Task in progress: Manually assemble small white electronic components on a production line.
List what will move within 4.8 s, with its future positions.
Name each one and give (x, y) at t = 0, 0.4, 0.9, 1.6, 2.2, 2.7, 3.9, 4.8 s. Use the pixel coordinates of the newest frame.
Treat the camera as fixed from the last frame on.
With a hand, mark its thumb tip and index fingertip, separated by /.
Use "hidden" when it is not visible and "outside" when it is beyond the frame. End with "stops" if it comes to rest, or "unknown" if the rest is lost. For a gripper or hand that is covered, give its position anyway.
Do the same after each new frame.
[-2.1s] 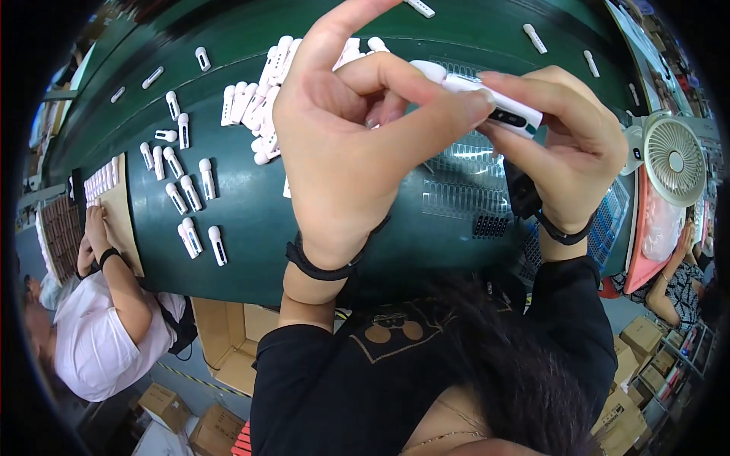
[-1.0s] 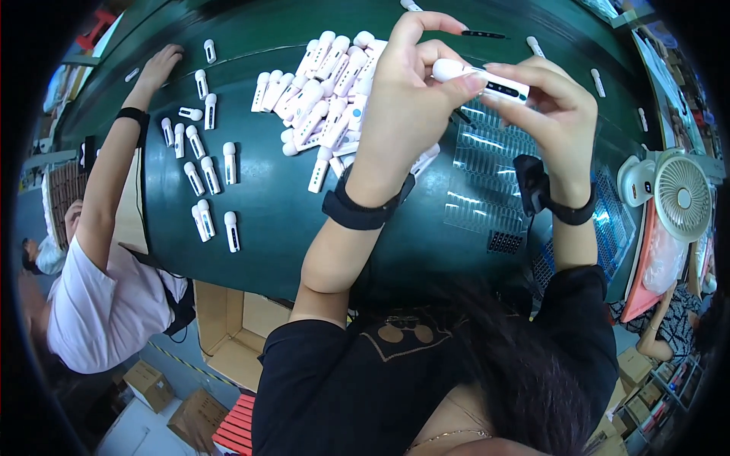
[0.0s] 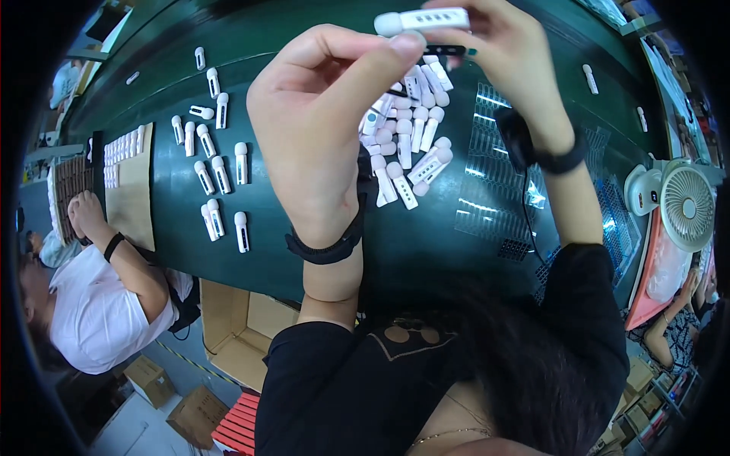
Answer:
white wand-shaped device: (431, 25) (401, 18) stops
white wand-shaped device: (422, 21) (490, 80) (484, 87) (478, 79) (477, 77) (474, 78) hidden hidden
white wand-shaped device: (450, 14) (450, 14) (450, 14) (450, 14) (450, 14) (450, 14) (465, 36) (494, 89)
black button-panel sticker: (438, 37) (405, 19) stops
black button-panel sticker: (446, 50) (501, 91) (496, 93) (502, 88) (481, 87) (470, 84) hidden hidden
black button-panel sticker: hidden hidden hidden hidden hidden hidden (477, 65) (512, 106)
left hand: (401, 49)/(399, 49) (452, 79)/(450, 90) (449, 79)/(450, 91) (461, 80)/(441, 55) (457, 74)/(459, 64) (449, 79)/(449, 71) (422, 72)/(377, 32) (478, 98)/(456, 48)
right hand: (431, 31)/(434, 16) (493, 99)/(490, 56) (493, 103)/(489, 61) (491, 99)/(493, 65) (494, 97)/(487, 71) (482, 90)/(470, 65) (467, 44)/(460, 41) (501, 111)/(504, 73)

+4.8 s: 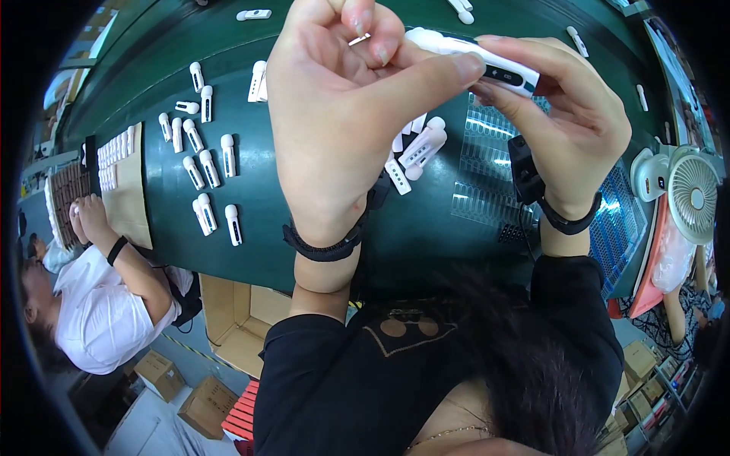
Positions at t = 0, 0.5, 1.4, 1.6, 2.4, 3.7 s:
white wand-shaped device: (479, 58) (472, 62) (199, 54) stops
black button-panel sticker: (500, 74) (498, 74) (321, 6) (298, 4) stops
left hand: (462, 70)/(432, 15) (452, 60)/(427, 16) (391, 7)/outside (372, 9)/outside outside (455, 82)/(444, 39)
right hand: (491, 85)/(491, 41) (483, 86)/(483, 44) outside outside outside (492, 95)/(497, 47)

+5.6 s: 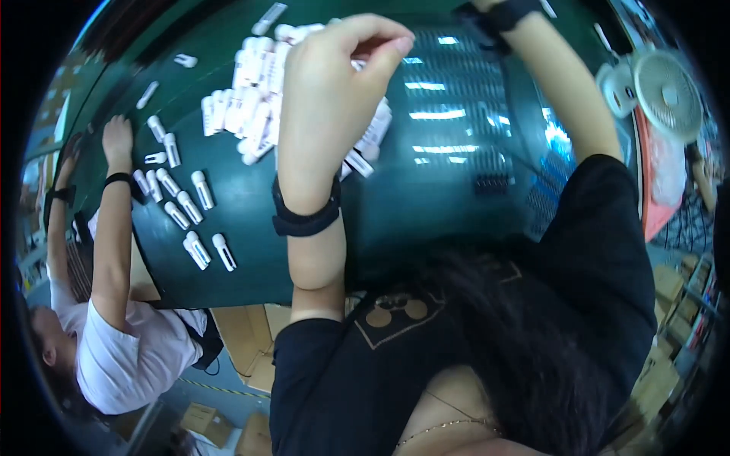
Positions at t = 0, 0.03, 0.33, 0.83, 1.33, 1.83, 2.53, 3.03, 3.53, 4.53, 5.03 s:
white wand-shaped device: hidden hidden (483, 111) (472, 97) (492, 65) (469, 35) (457, 29) (409, 40) outside outside outside
white wand-shaped device: hidden hidden hidden hidden outside outside outside outside outside (372, 5) (366, 12)
black button-panel sticker: hidden hidden hidden hidden (537, 85) (489, 49) (476, 34) (427, 43) outside outside outside
black button-panel sticker: hidden hidden hidden hidden hidden hidden hidden outside outside (392, 10) (386, 20)
left hand: (403, 49)/(403, 47) (409, 60)/(410, 59) (502, 160)/(506, 158) (508, 184)/(508, 184) (496, 93)/(484, 47) (447, 58)/outside (407, 18)/outside (404, 43)/outside (284, 8)/outside (347, 29)/(334, 12) (330, 38)/(312, 20)
right hand: outside outside (491, 100)/(482, 98) (482, 88)/(471, 88) (500, 78)/(485, 48) (494, 70)/(485, 23) (482, 56)/(473, 13) (441, 62)/(430, 21) outside (401, 31)/outside (398, 42)/outside

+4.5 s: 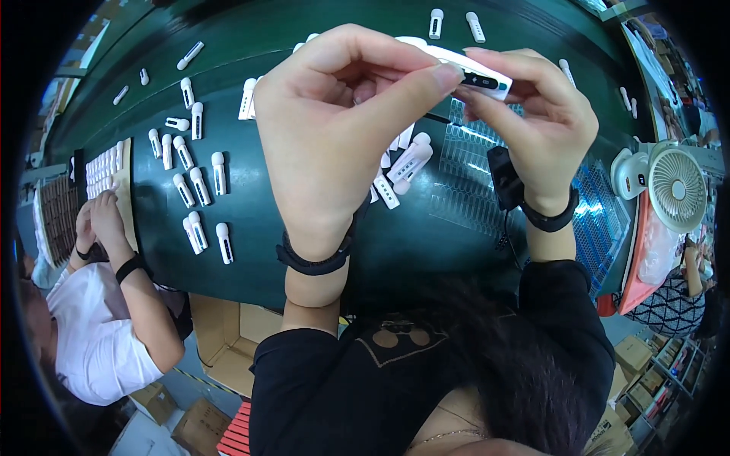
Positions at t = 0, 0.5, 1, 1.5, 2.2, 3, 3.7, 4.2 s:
white wand-shaped device: (461, 66) (457, 73) (462, 77) (472, 82) (446, 81) (399, 16) (362, 14) (362, 14)
white wand-shaped device: (474, 26) (474, 26) (474, 26) (474, 26) (474, 26) (474, 26) (395, 50) (426, 69)
black button-panel sticker: (479, 80) (473, 88) (472, 88) (489, 93) (470, 87) (418, 44) (368, 13) (368, 13)
black button-panel sticker: hidden hidden hidden hidden hidden hidden (417, 65) (451, 83)
left hand: (434, 82)/(427, 60) (413, 83)/(402, 58) (396, 80)/(385, 60) (427, 80)/(412, 58) (429, 74)/(438, 56) (304, 38)/(288, 15) (353, 45)/(323, 12) (393, 53)/(364, 16)
right hand: (469, 92)/(475, 52) (465, 101)/(467, 55) (473, 102)/(475, 56) (477, 105)/(483, 61) (468, 101)/(468, 61) (380, 6)/(400, 12) (423, 67)/(411, 35) (445, 94)/(443, 54)

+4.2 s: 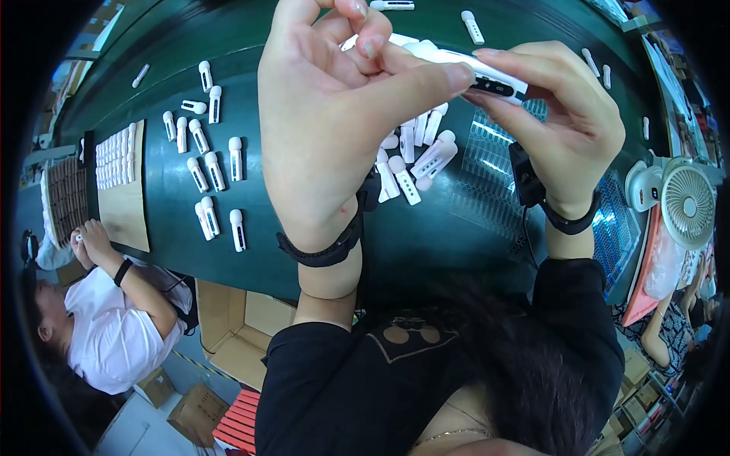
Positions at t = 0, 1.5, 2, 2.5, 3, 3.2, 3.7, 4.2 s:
white wand-shaped device: (473, 70) (482, 76) (464, 41) (410, 38) stops
white wand-shaped device: (472, 27) (472, 27) (472, 27) outside (478, 55) (487, 91) (500, 104) (482, 85)
black button-panel sticker: (492, 85) (499, 89) hidden hidden hidden (461, 50) stops
black button-panel sticker: hidden hidden hidden hidden (455, 72) (491, 96) (508, 102) (498, 87)
left hand: (432, 49)/(403, 8) (472, 65)/(472, 59) (405, 21)/outside (379, 42)/(350, 0) (390, 66)/(362, 20) (426, 74)/(416, 32) (440, 77)/(426, 27) (453, 75)/(434, 12)
right hand: (481, 95)/(484, 55) (494, 95)/(499, 65) (424, 8)/outside outside (504, 75)/(502, 38) (506, 98)/(509, 65) (515, 113)/(519, 77) (508, 105)/(507, 68)

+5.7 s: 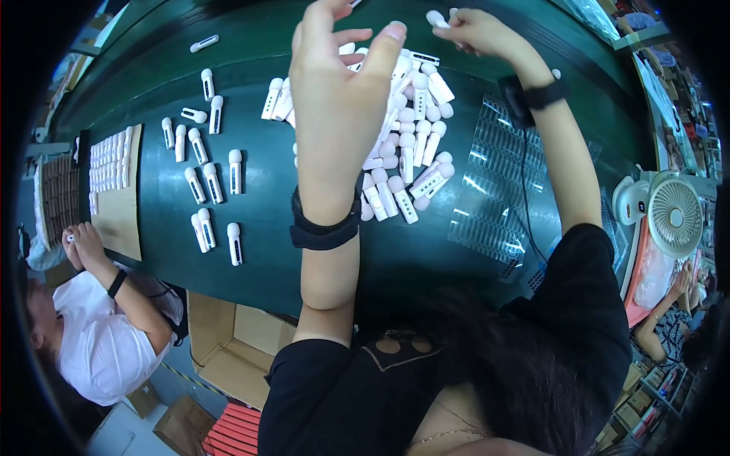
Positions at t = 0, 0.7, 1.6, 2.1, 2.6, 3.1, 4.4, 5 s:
white wand-shaped device: (440, 22) hidden (506, 119) stops
white wand-shaped device: hidden hidden (521, 186) (586, 210) (587, 181) (620, 179) (625, 186) (580, 141)
black button-panel sticker: hidden hidden hidden (586, 225) (579, 218) (549, 196) hidden hidden
black button-panel sticker: hidden hidden hidden (582, 211) (576, 202) (571, 152) (562, 149) (546, 130)
left hand: (397, 34)/(355, 2) (502, 116)/(500, 96) (545, 307)/(546, 305) (570, 236)/(595, 198) (547, 205)/(567, 169) (540, 170)/(555, 134) (529, 130)/(541, 107) (519, 128)/(512, 117)
right hand: (434, 36)/(449, 40) outside/(449, 9) (522, 194)/(519, 188) (564, 208)/(577, 180) (574, 190)/(591, 156) (624, 187)/(604, 145) (631, 198)/(595, 166) (592, 166)/(598, 141)

